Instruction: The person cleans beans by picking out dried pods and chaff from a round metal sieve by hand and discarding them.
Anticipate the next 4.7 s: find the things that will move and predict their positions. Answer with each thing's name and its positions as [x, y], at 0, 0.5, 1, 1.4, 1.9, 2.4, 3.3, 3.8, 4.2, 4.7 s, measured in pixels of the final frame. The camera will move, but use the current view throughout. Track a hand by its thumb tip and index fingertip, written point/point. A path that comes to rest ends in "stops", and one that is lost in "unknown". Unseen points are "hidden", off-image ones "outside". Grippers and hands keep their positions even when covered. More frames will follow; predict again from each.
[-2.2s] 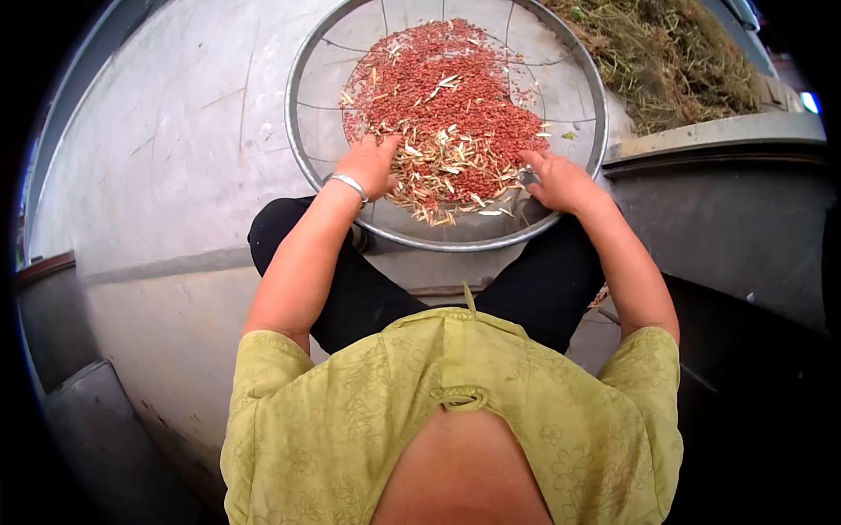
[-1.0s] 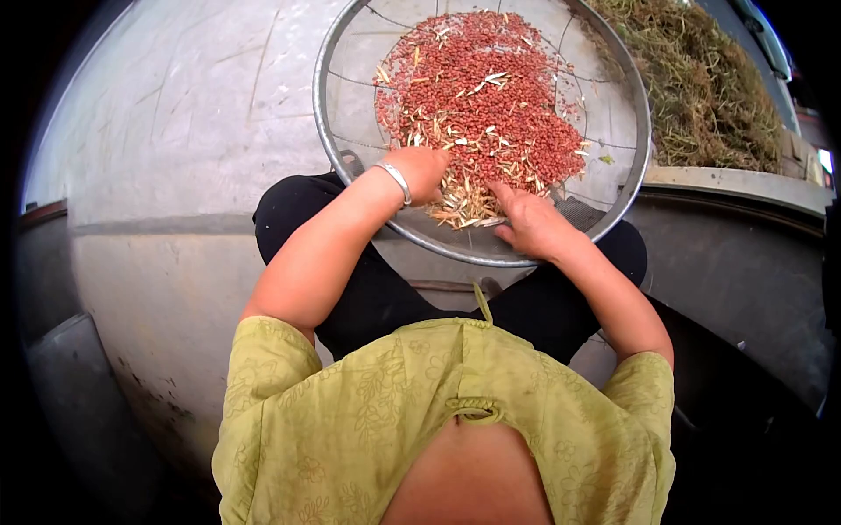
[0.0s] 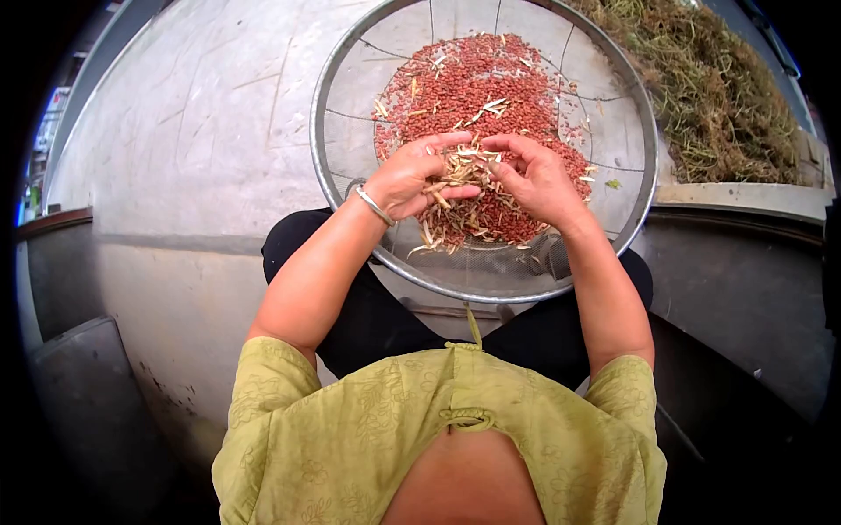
handful of dried bean pods: [463, 169] [462, 169] [473, 173] [471, 172] [467, 179] [468, 177] [469, 172] [476, 165] [481, 168] [484, 164]
left hand: [450, 172]/[475, 140] [451, 148]/[482, 135] [456, 149]/[490, 143] [454, 139]/[491, 142] [458, 144]/[489, 151] [461, 146]/[491, 155] [461, 142]/[496, 150] [467, 143]/[494, 148] [470, 145]/[490, 156] [485, 151]/[482, 160]
right hand: [492, 163]/[489, 145] [494, 162]/[489, 144] [497, 140]/[495, 143] [488, 157]/[483, 141] [488, 168]/[483, 155] [495, 173]/[494, 168] [489, 185]/[486, 175] [493, 159]/[493, 158] [498, 152]/[494, 152] [493, 149]/[489, 151]

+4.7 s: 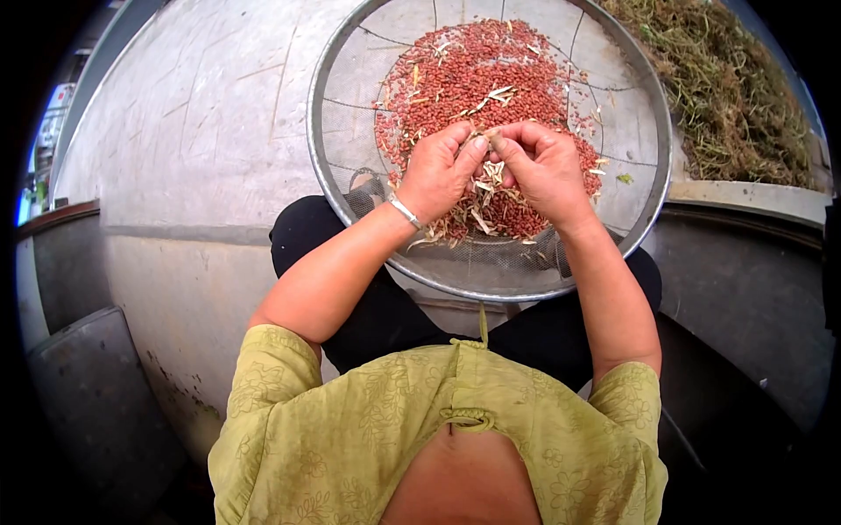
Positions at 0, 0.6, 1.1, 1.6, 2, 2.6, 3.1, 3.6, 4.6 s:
handful of dried bean pods: [486, 155] [486, 155] [489, 150] [473, 129] [475, 134] [476, 168] [403, 131] [393, 121] [404, 124]
left hand: [486, 142]/[485, 150] [483, 139]/[489, 157] [489, 142]/[486, 154] [471, 125]/[469, 123] [473, 123]/[484, 145] [489, 135]/[491, 167] [408, 95]/[439, 96] [396, 95]/[424, 83] [408, 103]/[432, 92]
right hand: [495, 139]/[491, 141] [498, 134]/[492, 131] [501, 136]/[496, 135] [509, 131]/[508, 124] [519, 121]/[511, 121] [507, 136]/[487, 123] [457, 219]/[435, 194] [428, 164]/[408, 147] [445, 250]/[411, 205]

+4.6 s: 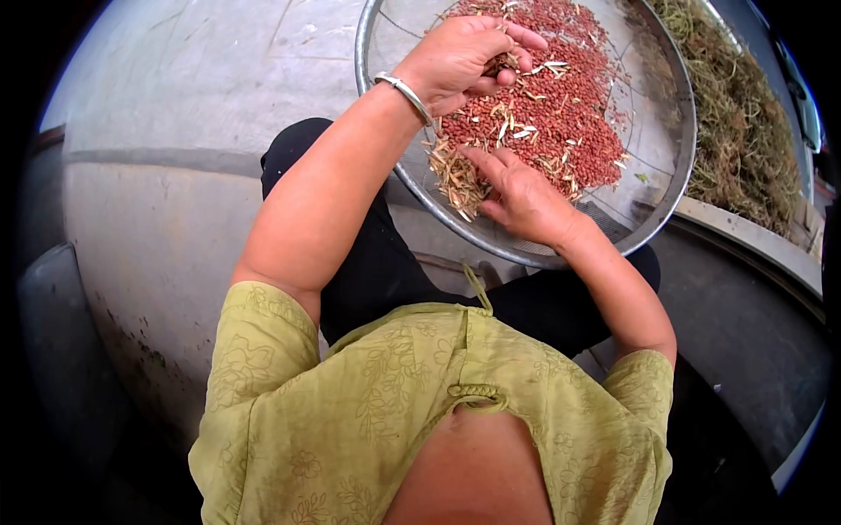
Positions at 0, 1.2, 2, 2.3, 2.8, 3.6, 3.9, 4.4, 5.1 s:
handful of dried bean pods: [501, 63] [520, 94] [537, 122] [535, 122] [536, 123] [589, 135] [581, 148] [653, 320] hidden
left hand: [519, 44]/[541, 45] [537, 73]/[551, 82] [539, 76]/[570, 109] [535, 74]/[569, 108] [542, 80]/[572, 110] [632, 163]/[631, 116] [609, 111]/[600, 23] [526, 50]/[528, 32] [521, 58]/[520, 51]
right hand: [487, 204]/[465, 149] [578, 123]/[569, 115] [606, 110]/[596, 92] [598, 124]/[594, 121] [559, 132]/[565, 133] [598, 115]/[591, 94] [607, 131]/[610, 114] [666, 322]/[672, 309] [702, 248]/[699, 231]

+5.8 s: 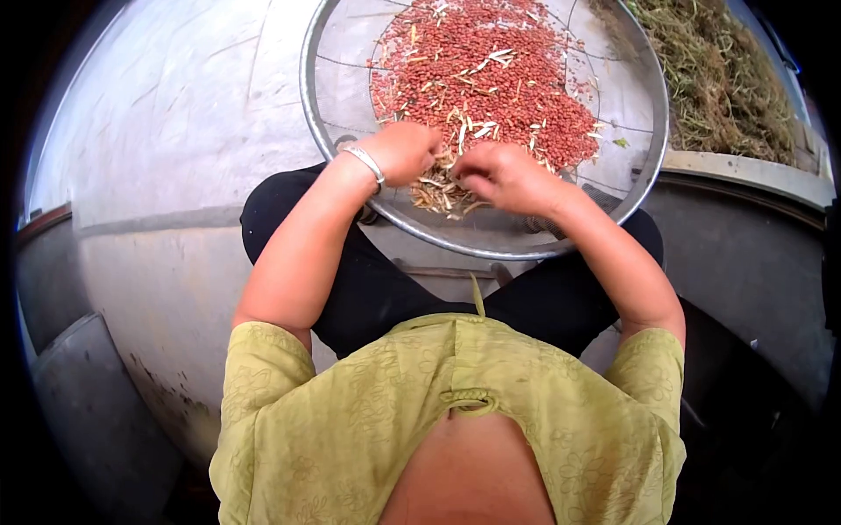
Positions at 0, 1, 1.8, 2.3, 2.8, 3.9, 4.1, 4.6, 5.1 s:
handful of dried bean pods: [444, 184] hidden [478, 120] [460, 113] [416, 83] [400, 77] stops
left hand: [426, 165]/[431, 159] [409, 125]/[410, 118] [448, 65]/[483, 92] [448, 68]/[497, 95] [422, 49]/[444, 51] [405, 39]/[425, 42] [411, 39]/[430, 44] stops
right hand: [470, 184]/[457, 171] [448, 210]/[416, 195] [496, 108]/[479, 105] [542, 88]/[523, 81] [461, 204]/[444, 196] [474, 205]/[445, 192] [496, 189]/[476, 160] [458, 198]/[435, 168] [447, 197]/[425, 189]

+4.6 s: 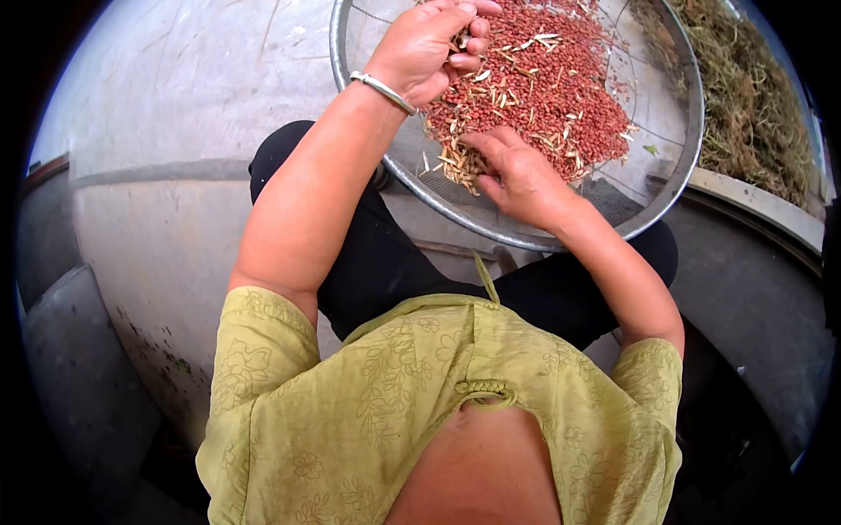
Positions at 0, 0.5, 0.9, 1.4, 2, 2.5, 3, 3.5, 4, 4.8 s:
handful of dried bean pods: [460, 41] [460, 39] [492, 73] [503, 89] [480, 58] [483, 60] [480, 62] [499, 79] [515, 99] [569, 106]
left hand: [471, 3]/[487, 10] [473, 2]/[490, 10] [504, 37]/[521, 54] [504, 40]/[539, 73] [495, 26]/[516, 35] [501, 30]/[518, 35] [498, 29]/[515, 37] [509, 47]/[528, 59] [517, 51]/[540, 67] [618, 153]/[624, 48]
right hand: [488, 176]/[469, 141] [477, 173]/[454, 161] [557, 96]/[549, 94] [564, 102]/[553, 97] [496, 161]/[487, 133] [455, 177]/[433, 152] [483, 133]/[478, 132] [576, 93]/[564, 87] [556, 97]/[555, 78] [566, 71]/[545, 51]

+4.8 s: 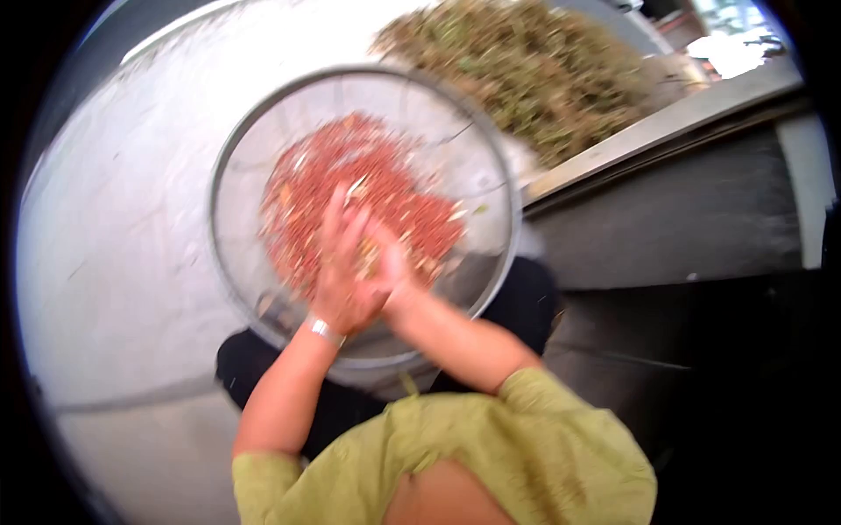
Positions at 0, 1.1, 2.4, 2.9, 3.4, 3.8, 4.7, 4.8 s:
small bunch of dried pod husks: hidden hidden hidden hidden [418, 284] [387, 307] [378, 279] [373, 277]
left hand: [389, 283]/[360, 210] [327, 231]/[318, 209] [313, 276]/[325, 261] [296, 253]/[308, 243] [332, 293]/[342, 278] [337, 308]/[347, 299] [345, 277]/[350, 271] [363, 281]/[361, 279]
right hand: [365, 222]/[344, 219] [598, 268]/[594, 265] [338, 237]/[328, 210] [405, 277]/[398, 272] [432, 277]/[428, 273] [397, 313]/[383, 301] [380, 269]/[379, 272] [378, 266]/[377, 270]

